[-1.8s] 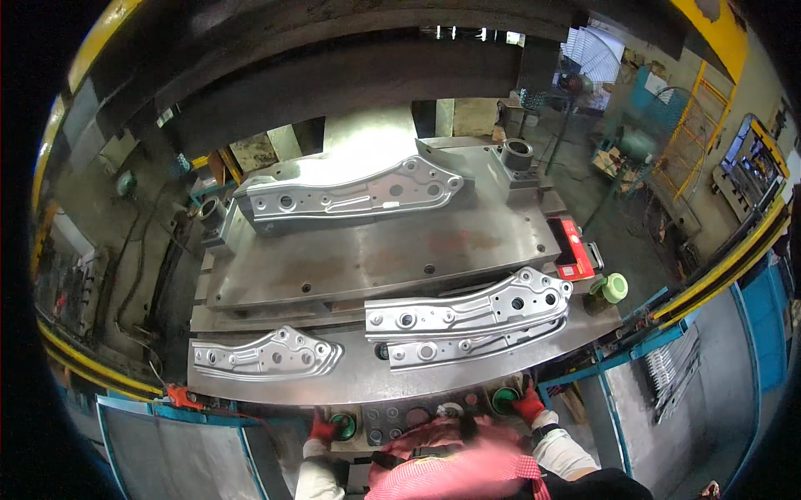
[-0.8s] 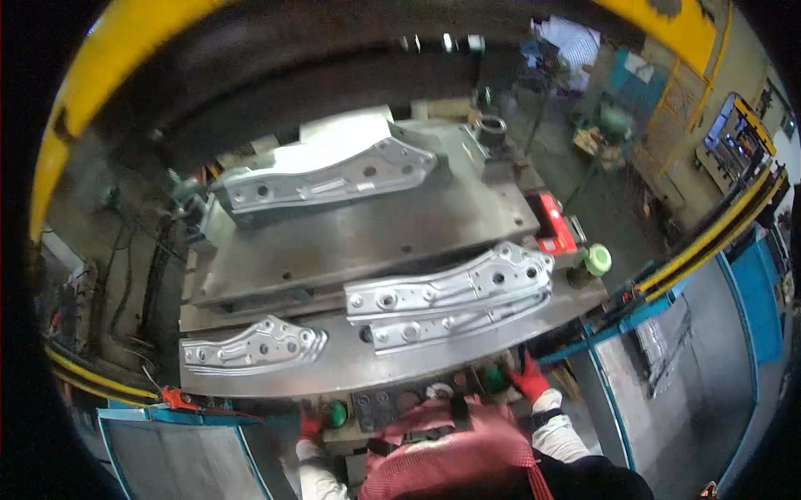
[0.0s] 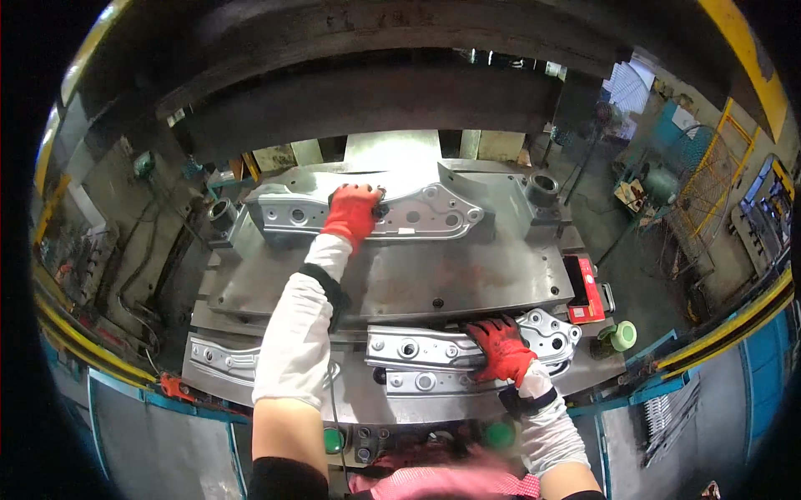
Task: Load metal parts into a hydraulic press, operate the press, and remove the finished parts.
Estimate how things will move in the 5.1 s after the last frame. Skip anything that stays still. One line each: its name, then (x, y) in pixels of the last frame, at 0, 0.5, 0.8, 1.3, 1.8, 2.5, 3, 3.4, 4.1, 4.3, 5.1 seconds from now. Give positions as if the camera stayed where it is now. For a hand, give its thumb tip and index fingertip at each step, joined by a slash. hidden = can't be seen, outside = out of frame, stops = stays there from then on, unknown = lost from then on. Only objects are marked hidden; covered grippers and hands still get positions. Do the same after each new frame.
stamped silver metal bracket: (373, 215) (260, 322) (246, 358) (245, 371) stops
stamped silver metal bracket: (473, 346) (473, 346) (473, 346) (473, 342) (413, 254) (369, 215) stops
left hand: (377, 214)/(379, 193) (248, 312)/(250, 291) (242, 351)/(242, 333) (281, 386)/(252, 365) (306, 422)/(275, 409) (333, 442)/(306, 429) (332, 448)/(338, 435) (339, 436)/(317, 419) (337, 437)/(305, 419) (338, 436)/(309, 416) (256, 385)/(227, 373)
right hand: (475, 376)/(469, 324) (481, 376)/(475, 323) (482, 372)/(474, 320) (487, 374)/(475, 323) (421, 290)/(412, 232) (370, 256)/(361, 204) (545, 418)/(569, 407) (507, 432)/(528, 414) (499, 432)/(518, 414) (501, 431)/(516, 415) (520, 384)/(536, 356)

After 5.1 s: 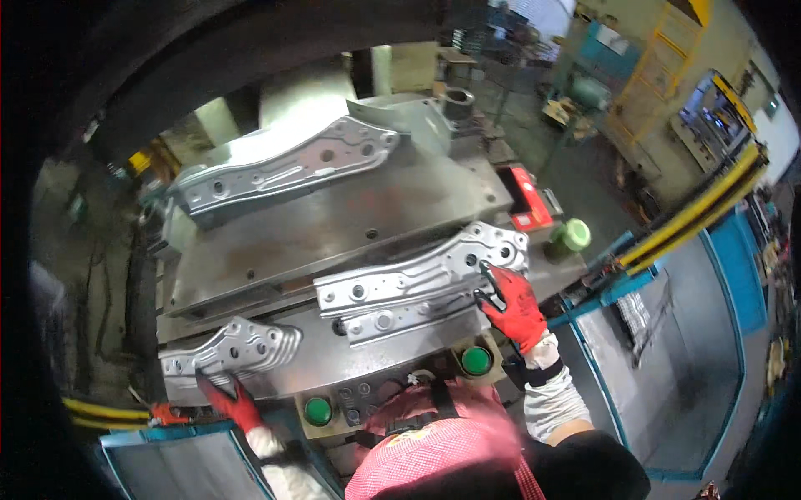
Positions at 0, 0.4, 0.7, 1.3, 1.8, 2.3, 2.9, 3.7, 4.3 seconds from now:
stamped silver metal bracket: (290, 169) (290, 169) (288, 169) (211, 340) (222, 348) stops
left hand: (230, 374)/(201, 372) (280, 198)/(267, 162) (285, 167)/(292, 149) (185, 338)/(190, 323) (250, 341)/(224, 316) (303, 339)/(272, 321) stops
right hand: (481, 302)/(490, 270) (409, 281)/(410, 251) (410, 282)/(412, 251) (418, 276)/(415, 246) (421, 273)/(416, 243) (426, 270)/(421, 241) stops

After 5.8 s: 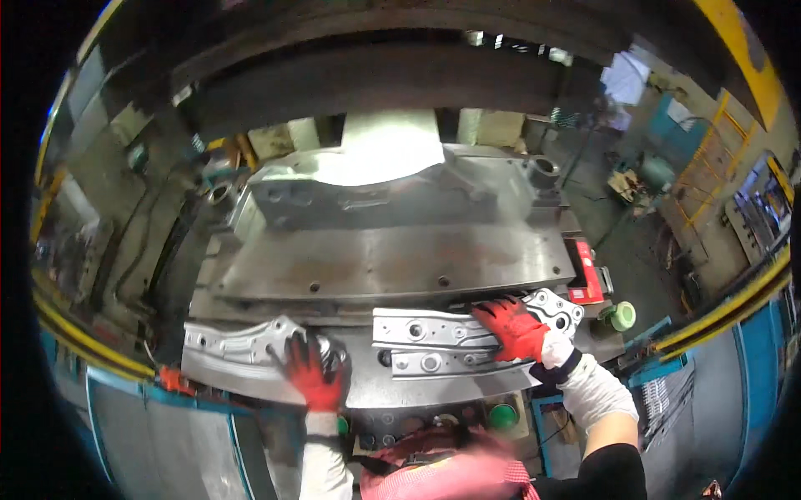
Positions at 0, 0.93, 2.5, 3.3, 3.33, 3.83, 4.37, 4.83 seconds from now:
stamped silver metal bracket: (478, 329) (384, 194) (383, 193) (383, 193) (383, 193) (383, 193) (381, 195) (315, 262)
left hand: (340, 364)/(311, 338) (342, 361)/(315, 334) (338, 420)/(311, 399) (337, 417)/(312, 396) (337, 416)/(311, 396) (260, 344)/(227, 328) (389, 197)/(393, 170) (289, 255)/(302, 231)
right hand: (494, 356)/(475, 307) (383, 225)/(369, 176) (499, 421)/(526, 401) (512, 415)/(533, 398) (516, 413)/(536, 398) (489, 348)/(501, 315) (466, 335)/(476, 306) (476, 336)/(483, 307)

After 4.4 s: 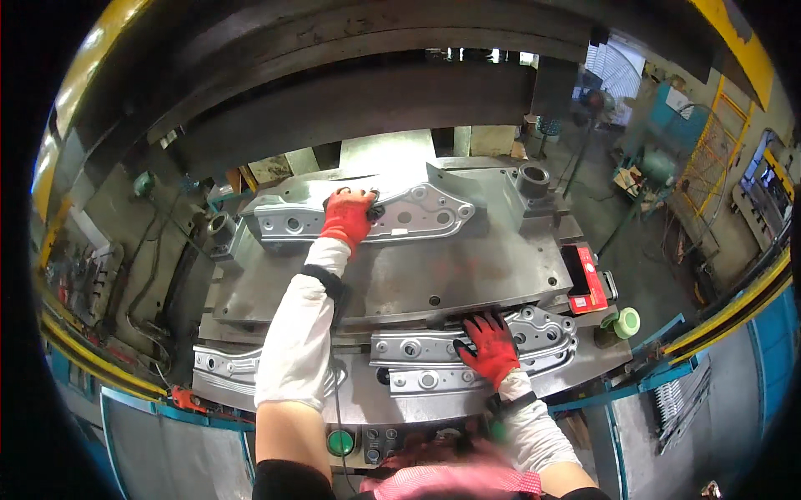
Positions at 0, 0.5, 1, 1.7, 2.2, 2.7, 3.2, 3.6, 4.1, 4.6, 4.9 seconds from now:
stamped silver metal bracket: (367, 217) (306, 288) (264, 357) (258, 359) (258, 359) (258, 359) (258, 359) (258, 359) (258, 359) (258, 359) hidden
left hand: (373, 219)/(374, 192) (279, 284)/(289, 260) (254, 358)/(258, 333) (399, 386)/(381, 359) (398, 387)/(380, 361) (387, 385)/(371, 362) (386, 385)/(366, 361) (385, 385)/(368, 360) (384, 384)/(368, 361) (387, 382)/(378, 359) (386, 384)/(379, 363)

